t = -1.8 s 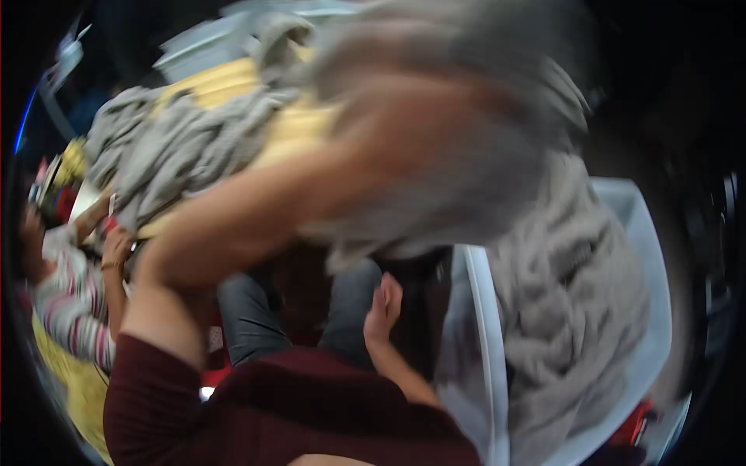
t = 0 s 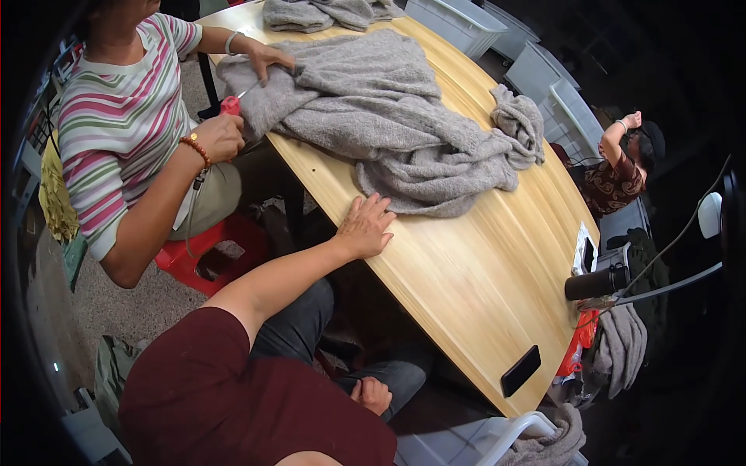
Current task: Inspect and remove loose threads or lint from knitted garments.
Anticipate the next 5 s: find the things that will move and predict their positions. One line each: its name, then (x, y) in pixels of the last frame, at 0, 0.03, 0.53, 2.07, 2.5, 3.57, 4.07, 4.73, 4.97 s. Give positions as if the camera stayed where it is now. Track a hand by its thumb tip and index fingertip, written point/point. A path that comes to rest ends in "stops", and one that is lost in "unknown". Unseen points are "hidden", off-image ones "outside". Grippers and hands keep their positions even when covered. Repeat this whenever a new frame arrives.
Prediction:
grey knitted cardigan: (429, 163) (429, 163) (429, 163) (499, 390) (446, 361) (486, 408) (405, 390) (399, 397) (403, 396)
left hand: (390, 237)/(390, 215) (390, 237)/(391, 215) (387, 234)/(389, 212) (215, 213)/(208, 221) (307, 327)/(326, 309) unknown

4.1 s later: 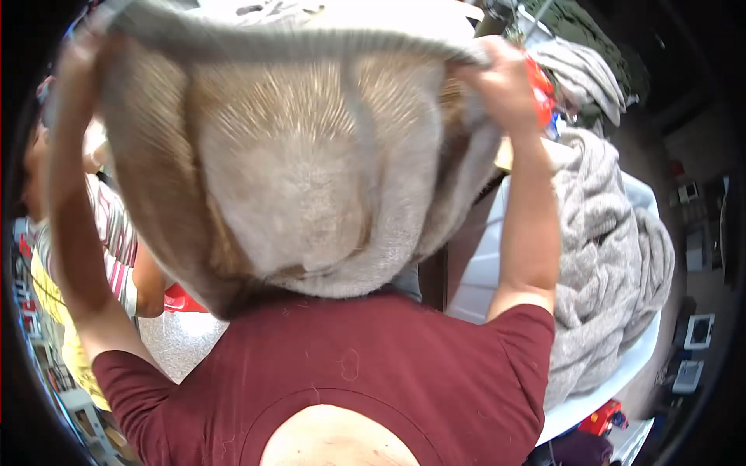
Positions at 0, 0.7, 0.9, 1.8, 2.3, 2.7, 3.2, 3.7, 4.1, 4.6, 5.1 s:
grey knitted cardigan: (303, 157) (338, 212) (341, 211) (341, 211) (356, 193) (338, 205) (328, 191) (324, 188) (320, 189) (318, 185) (316, 199)
left hand: (129, 53)/(138, 45) (246, 175)/(250, 175) (261, 195)/(265, 189) (283, 207)/(289, 202) (290, 193)/(295, 191) (308, 205)/(313, 199) (315, 193)/(318, 191) (319, 199)/(323, 199) (309, 198)/(315, 191) (301, 202)/(307, 187) (307, 194)/(309, 188)
right hand: (465, 73)/(468, 52) (420, 212)/(435, 198) (421, 202)/(428, 189) (407, 193)/(415, 170) (450, 151)/(445, 146) (385, 193)/(392, 185) (367, 212)/(362, 196) (338, 205)/(327, 195) (333, 204)/(326, 192) (328, 199)/(320, 189) (360, 185)/(357, 171)

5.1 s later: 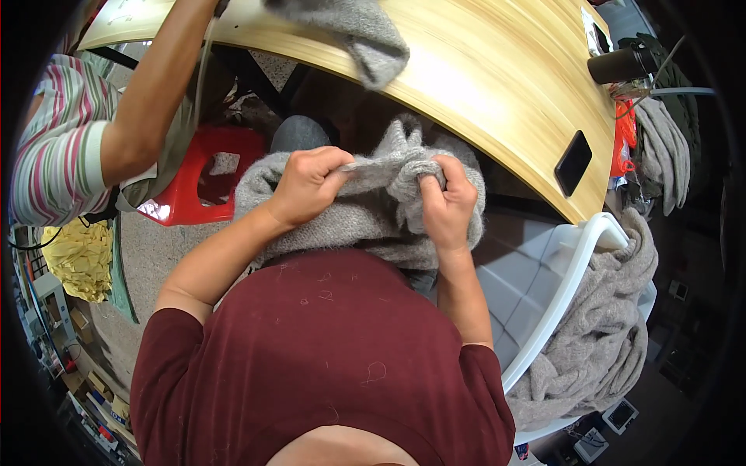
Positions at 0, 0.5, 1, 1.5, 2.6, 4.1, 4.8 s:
grey knitted cardigan: (364, 198) (365, 204) (365, 203) (364, 206) (370, 204) (388, 193) (378, 198)
left hand: (348, 171)/(354, 164) (354, 185)/(354, 179) (362, 198)/(360, 197) (364, 201)/(359, 200) (362, 178)/(363, 180) (378, 174)/(378, 174) (377, 186)/(375, 192)
right hand: (420, 182)/(424, 161) (386, 180)/(386, 177) (377, 177)/(378, 180) (369, 182)/(367, 186) (384, 183)/(386, 176) (398, 217)/(398, 206) (391, 209)/(390, 201)

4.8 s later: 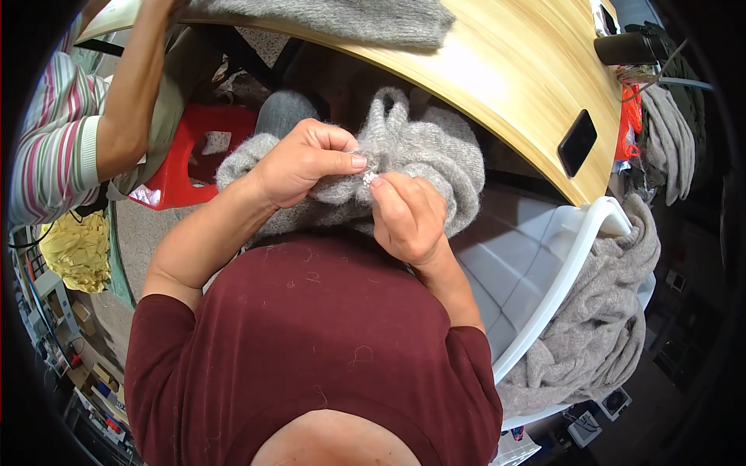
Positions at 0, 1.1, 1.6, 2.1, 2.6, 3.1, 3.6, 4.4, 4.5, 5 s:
grey knitted cardigan: (364, 175) (356, 180) (355, 174) (354, 178) (355, 184) (349, 183) (352, 182) (357, 176) stops
left hand: (362, 161)/(361, 168) (345, 172)/(354, 164) (341, 160)/(351, 155) (335, 149)/(341, 140) (347, 164)/(348, 162) (341, 163)/(341, 162) (348, 156)/(345, 156) (328, 116)/(332, 119) (321, 116)/(325, 119) (301, 106)/(314, 102)
right hand: (379, 186)/(376, 178) (374, 180)/(364, 164) (372, 174)/(369, 166) (425, 149)/(428, 134) (369, 156)/(363, 133) (348, 168)/(345, 164) (355, 155)/(355, 160) (378, 156)/(408, 136) (389, 148)/(410, 132) (373, 173)/(395, 141)

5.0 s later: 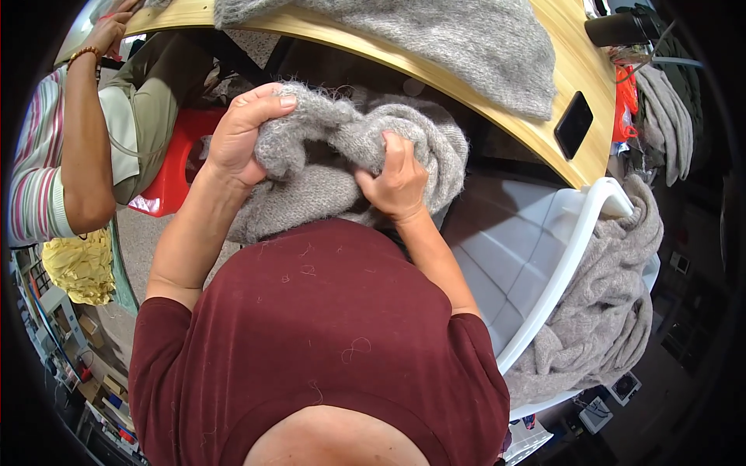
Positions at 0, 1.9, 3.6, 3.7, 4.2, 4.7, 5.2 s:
grey knitted cardigan: (347, 165) (337, 173) (339, 168) (340, 169) (329, 168) stops
left hand: (289, 100)/(303, 96) (345, 159)/(345, 159) (321, 152)/(327, 144) (319, 150)/(324, 142) (325, 163)/(323, 155) (328, 174)/(320, 176) (288, 140)/(281, 151)
right hand: (369, 164)/(388, 131) (362, 164)/(359, 156) (414, 140)/(413, 127) (416, 138)/(416, 124) (337, 160)/(338, 150) (341, 160)/(346, 157) (381, 138)/(382, 129)

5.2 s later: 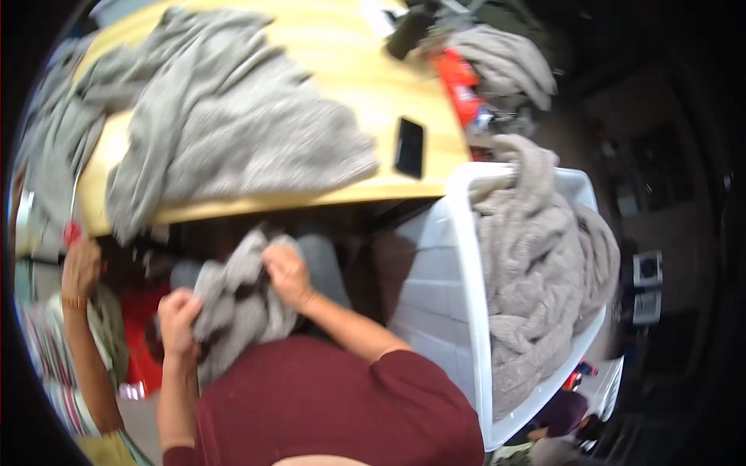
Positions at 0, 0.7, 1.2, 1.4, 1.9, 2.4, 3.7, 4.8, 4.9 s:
grey knitted cardigan: (239, 305) (250, 300) (245, 299) (244, 306) (239, 303) (241, 300) (232, 304) (245, 300) (258, 291)
left hand: (199, 302)/(198, 311) (175, 308)/(179, 315) (196, 269)/(199, 271) (231, 277)/(228, 276) (241, 284)/(245, 283) (241, 292)/(240, 284) (225, 298)/(222, 297) (237, 320)/(223, 290) (230, 326)/(222, 286)
right hand: (267, 263)/(265, 256) (295, 270)/(296, 256) (316, 270)/(300, 255) (283, 301)/(267, 300) (264, 287)/(250, 284) (265, 287)/(245, 283) (252, 294)/(239, 288) (295, 294)/(281, 287) (321, 303)/(311, 294)

